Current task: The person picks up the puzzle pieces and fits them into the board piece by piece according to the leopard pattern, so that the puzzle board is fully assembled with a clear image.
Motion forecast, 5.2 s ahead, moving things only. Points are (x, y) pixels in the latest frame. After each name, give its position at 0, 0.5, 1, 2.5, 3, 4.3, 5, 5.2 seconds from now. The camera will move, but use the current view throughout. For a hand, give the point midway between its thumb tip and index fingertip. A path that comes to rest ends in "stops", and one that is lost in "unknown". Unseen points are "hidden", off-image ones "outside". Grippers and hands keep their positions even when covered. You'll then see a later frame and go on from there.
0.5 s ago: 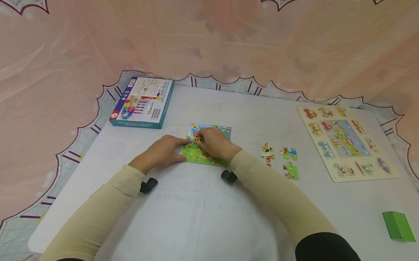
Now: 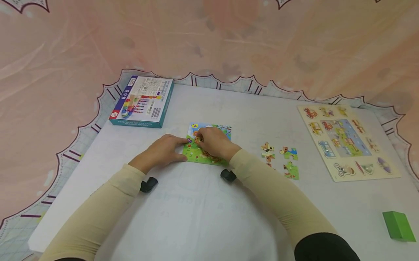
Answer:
leopard face puzzle piece: (268, 149) (268, 149) (268, 149) (268, 147) (267, 149) (261, 147) (249, 142) (245, 141)
right hand: (193, 140) (193, 139) (208, 137) (259, 146) (265, 150) (259, 147) (246, 143) (243, 142)

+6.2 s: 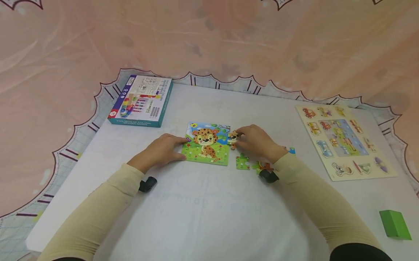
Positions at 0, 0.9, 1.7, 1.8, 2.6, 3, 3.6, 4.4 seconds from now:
leopard face puzzle piece: (232, 138) (212, 137) (206, 139) stops
right hand: (232, 137) (213, 140) (205, 140) stops

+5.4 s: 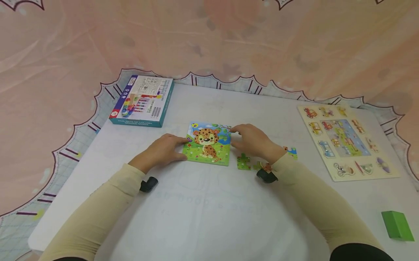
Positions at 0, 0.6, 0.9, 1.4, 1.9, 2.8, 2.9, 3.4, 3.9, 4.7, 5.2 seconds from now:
blue and green puzzle piece: (291, 152) (291, 152) (291, 152) (291, 152) (289, 151) (288, 151) (288, 151) (280, 147) (269, 145) (249, 142) (240, 144)
right hand: (226, 137) (244, 141) (253, 145) (271, 149) (281, 153) (288, 153) (288, 153) (280, 149) (269, 146) (250, 144) (241, 144)

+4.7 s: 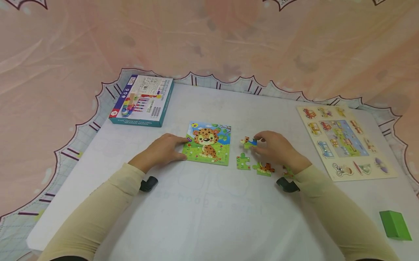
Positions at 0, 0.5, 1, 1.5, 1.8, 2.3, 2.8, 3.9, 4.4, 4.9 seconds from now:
blue and green puzzle piece: (249, 142) (240, 143) (234, 143) (229, 144) (226, 143) (223, 141) stops
right hand: (249, 144) (241, 144) (233, 144) (229, 143) (226, 144) (222, 142) (219, 143) stops

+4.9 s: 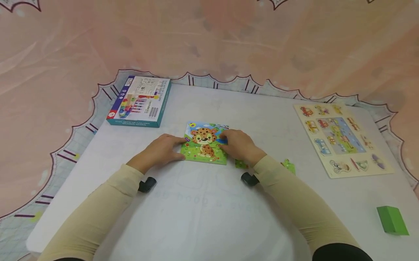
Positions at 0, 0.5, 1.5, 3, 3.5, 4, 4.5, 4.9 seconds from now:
green corner puzzle piece: (240, 165) (240, 165) (240, 165) (241, 161) (240, 160) (236, 159) (235, 156) (231, 152)
right hand: (215, 142) (213, 143) (209, 141) (238, 158) (237, 159) (233, 158) (232, 154) (230, 149)

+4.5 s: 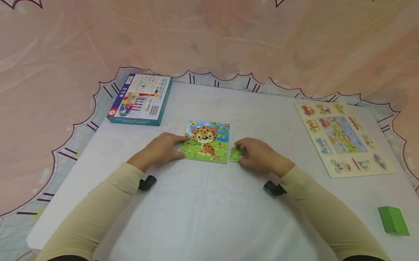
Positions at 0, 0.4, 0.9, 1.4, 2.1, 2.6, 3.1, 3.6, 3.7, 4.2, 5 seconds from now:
green corner puzzle piece: (236, 154) (231, 151) (224, 150) (215, 148) (204, 151) (197, 150) (191, 150) stops
right hand: (233, 152) (230, 148) (222, 147) (212, 147) (203, 148) (197, 146) (191, 147) (188, 147) (187, 147) (187, 148) (196, 145)

